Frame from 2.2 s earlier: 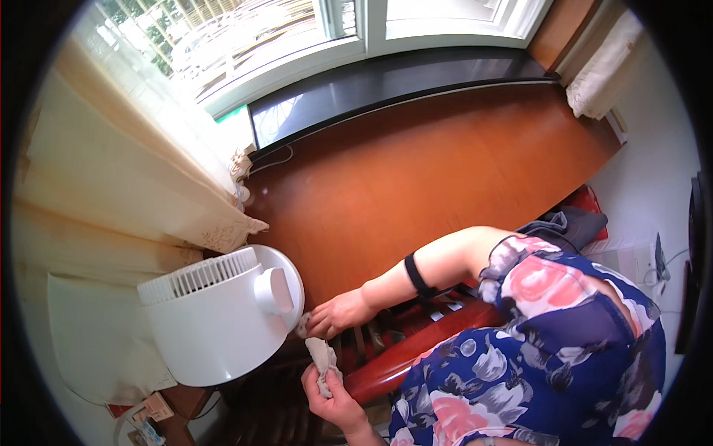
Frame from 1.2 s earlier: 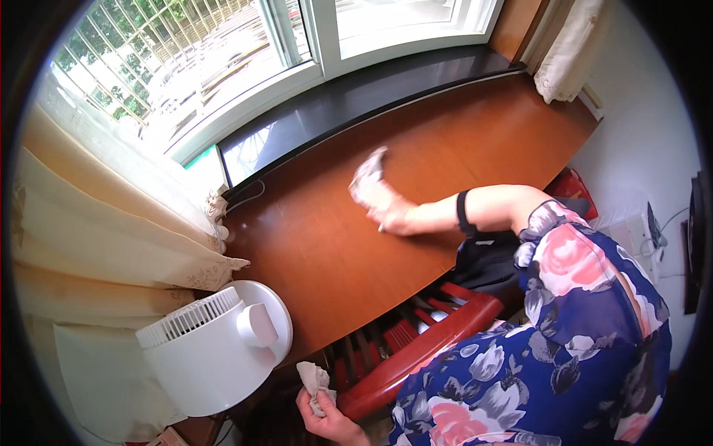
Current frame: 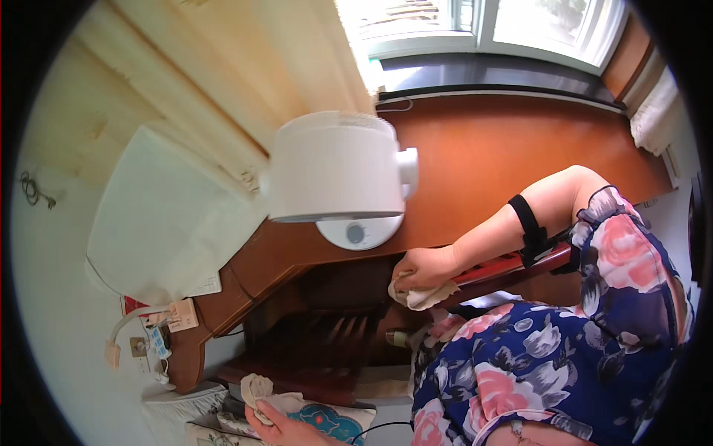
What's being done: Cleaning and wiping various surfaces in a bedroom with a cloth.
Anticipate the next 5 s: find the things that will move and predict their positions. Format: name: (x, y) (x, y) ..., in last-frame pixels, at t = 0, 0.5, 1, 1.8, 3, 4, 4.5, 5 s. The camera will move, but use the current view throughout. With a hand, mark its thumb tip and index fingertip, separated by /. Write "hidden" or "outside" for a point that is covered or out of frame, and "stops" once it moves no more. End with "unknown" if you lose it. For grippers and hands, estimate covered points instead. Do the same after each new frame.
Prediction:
beige wiping cloth: (419, 294) (311, 236) (304, 212) (240, 283) (275, 294) (222, 307) (207, 311) (210, 322)
crumpled beige cloth: (265, 396) (238, 348) (244, 346) (240, 347) (247, 353) (210, 349) (223, 378) (202, 398)
left hand: (256, 403)/(249, 403) (238, 360)/(232, 354) (243, 355)/(237, 350) (243, 356)/(235, 351) (246, 359)/(239, 355) (201, 346)/(203, 341) (215, 378)/(218, 375) (196, 398)/(198, 397)
right hand: (395, 291)/(392, 290) (313, 244)/(311, 228) (293, 197)/(301, 177) (252, 292)/(238, 289) (273, 268)/(264, 278) (212, 301)/(216, 295) (228, 327)/(211, 317) (219, 328)/(212, 326)

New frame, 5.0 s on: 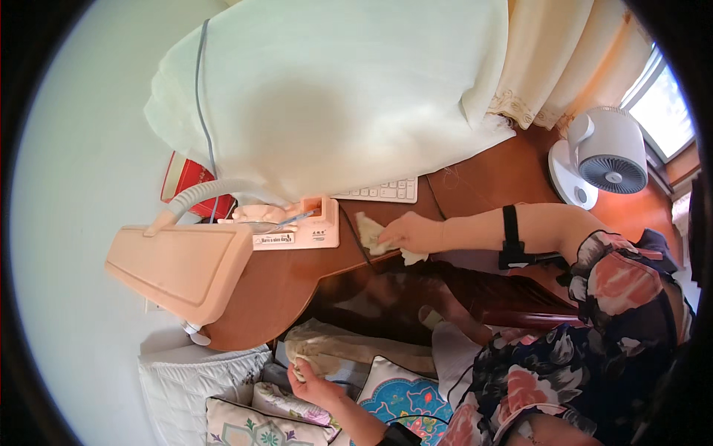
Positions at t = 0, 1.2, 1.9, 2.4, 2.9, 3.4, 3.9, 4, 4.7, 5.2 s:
beige wiping cloth: (379, 236) (257, 272) (230, 320) (207, 316) (221, 350) (274, 339) (286, 326) (290, 324) (263, 327) (358, 303)
crumpled beige cloth: (309, 359) (244, 361) (212, 360) (203, 354) (202, 356) (223, 358) (224, 349) (233, 355) (267, 359) (271, 337)
small white gooseneck fan: (195, 331) (195, 331) (195, 331) (176, 336) (176, 340) (187, 340) (189, 334) stops
left hand: (298, 360)/(294, 356) (245, 361)/(239, 360) (209, 349)/(202, 360) (181, 348)/(191, 356) (185, 356)/(194, 361) (203, 342)/(208, 343) (206, 336)/(207, 337) (213, 336)/(214, 336) (254, 361)/(249, 356) (263, 336)/(253, 331)
right hand: (395, 248)/(380, 244) (277, 284)/(253, 273) (255, 329)/(236, 326) (224, 329)/(207, 320) (235, 359)/(230, 355) (303, 329)/(292, 340) (306, 319)/(292, 326) (308, 317)/(294, 323) (271, 327)/(261, 330) (347, 300)/(336, 303)

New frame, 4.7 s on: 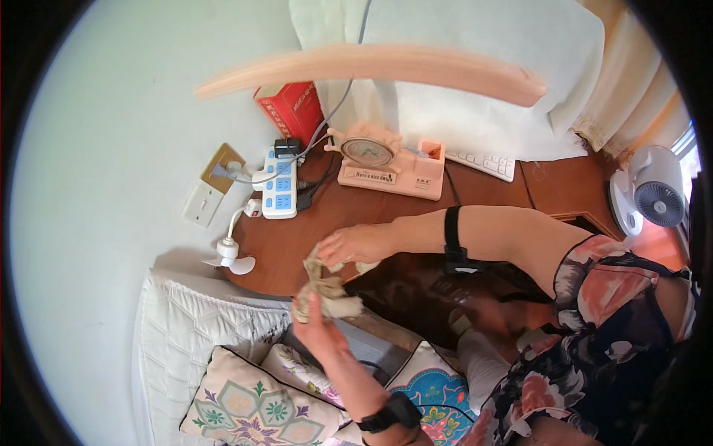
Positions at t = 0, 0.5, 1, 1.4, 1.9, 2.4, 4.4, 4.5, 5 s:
beige wiping cloth: (332, 261) (463, 244) (622, 38) hidden (635, 209) (650, 261) (669, 336) (668, 338) hidden
crumpled beige cloth: (328, 299) (344, 271) (359, 197) (369, 190) (400, 176) (422, 190) (671, 296) (672, 297) (678, 331)
left hand: (311, 296)/(304, 292) (336, 266)/(322, 261) (369, 187)/(352, 179) (381, 194)/(363, 183) (411, 198)/(412, 172) (432, 205)/(435, 179) (674, 291)/(673, 285) (675, 292)/(675, 287) unknown
right hand: (341, 263)/(327, 264) (454, 237)/(438, 241) unknown

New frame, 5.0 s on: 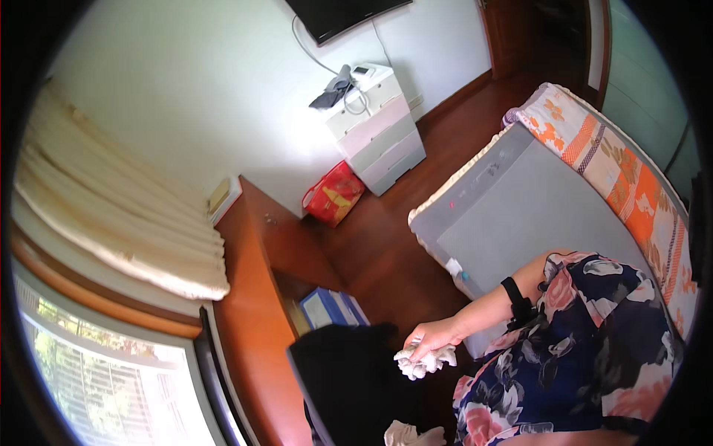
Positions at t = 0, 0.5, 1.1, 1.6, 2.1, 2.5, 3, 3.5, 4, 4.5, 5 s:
beige wiping cloth: (423, 359) (400, 229) (354, 170) (326, 141) (292, 156) (285, 163) (266, 181) (264, 156) (277, 164) (293, 144) (302, 114)
crumpled beige cloth: (410, 435) (345, 248) (303, 204) (294, 183) (291, 184) (279, 203) (274, 203) (267, 174) (270, 167) (269, 183) (276, 167)
left hand: outside/(385, 438) (328, 253)/(330, 245) (293, 201)/(300, 199) (287, 180)/(292, 179) (284, 185)/(290, 184) (272, 204)/(277, 204) (268, 204)/(273, 204) (259, 176)/(265, 176) (265, 165)/(270, 166) (260, 180)/(266, 180) (269, 166)/(274, 166)
right hand: (411, 364)/(405, 364) (389, 221)/(385, 225) (350, 164)/(352, 166) (322, 137)/(323, 139) (290, 152)/(289, 154) (283, 159)/(282, 161) (265, 179)/(264, 181) (262, 155)/(260, 159) (271, 162)/(276, 165) (287, 143)/(289, 144) (304, 116)/(302, 115)

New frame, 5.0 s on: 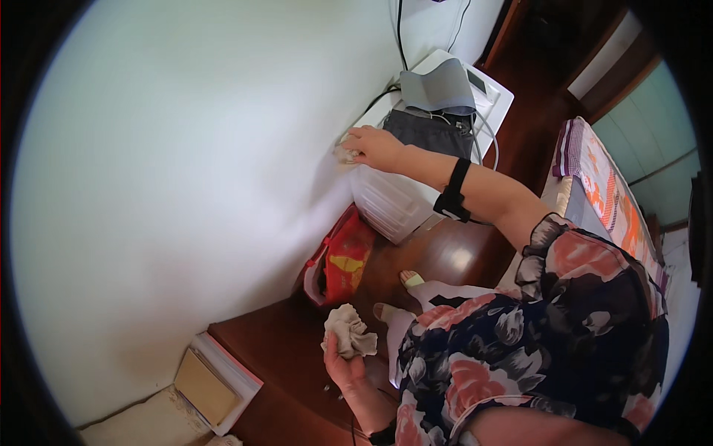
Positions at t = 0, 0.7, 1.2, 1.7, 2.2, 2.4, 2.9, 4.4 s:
beige wiping cloth: (348, 149) (372, 130) (453, 204) (540, 212) (574, 189) (581, 179) (591, 131) (606, 105)
crumpled beige cloth: (350, 331) (351, 328) (387, 253) (520, 210) (576, 185) (584, 163) (563, 108) (589, 62)
left hand: (329, 334)/(331, 321) (334, 328)/(336, 316) (376, 242)/(377, 233) (519, 212)/(523, 201) (579, 184)/(573, 182) (590, 163)/(577, 160) (564, 103)/(560, 106) (591, 59)/(590, 63)
right hand: (357, 158)/(345, 150) (393, 139)/(385, 120) (460, 207)/(449, 194) (543, 202)/(534, 202) (576, 185)/(570, 186) (583, 177)/(575, 170) (591, 129)/(587, 131) (608, 103)/(606, 106)

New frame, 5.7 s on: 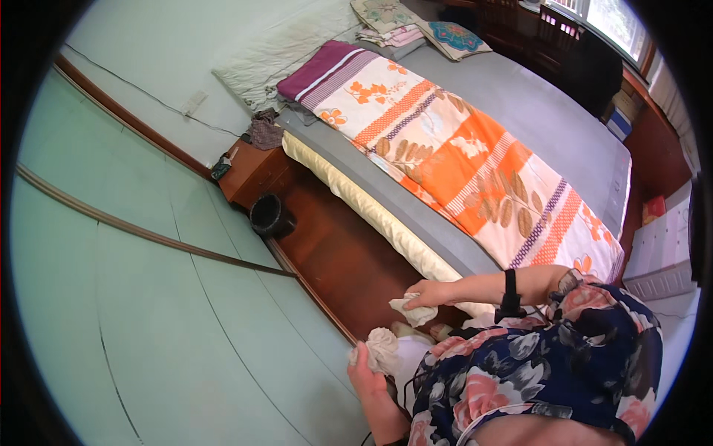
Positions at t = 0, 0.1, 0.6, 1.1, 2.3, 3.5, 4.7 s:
beige wiping cloth: (413, 310) (393, 286) (312, 187) (271, 159) (243, 151) (239, 158) (231, 165)
crumpled beige cloth: (379, 350) (348, 323) (261, 213) (237, 180) (237, 169) (234, 163) (230, 187)
dark green tissue pack: (221, 169) (221, 169) (221, 169) (221, 169) (221, 169) (221, 169) (232, 182)
left hand: (356, 344)/(359, 339) (331, 310)/(338, 309) (256, 205)/(258, 207) (230, 178)/(233, 181) (235, 168)/(236, 170) (232, 161)/(232, 163) (230, 185)/(228, 187)
right hand: (403, 307)/(404, 308) (383, 279)/(385, 281) (305, 184)/(312, 187) (267, 160)/(269, 158) (246, 157)/(242, 151) (241, 162)/(237, 162) (235, 169)/(229, 167)

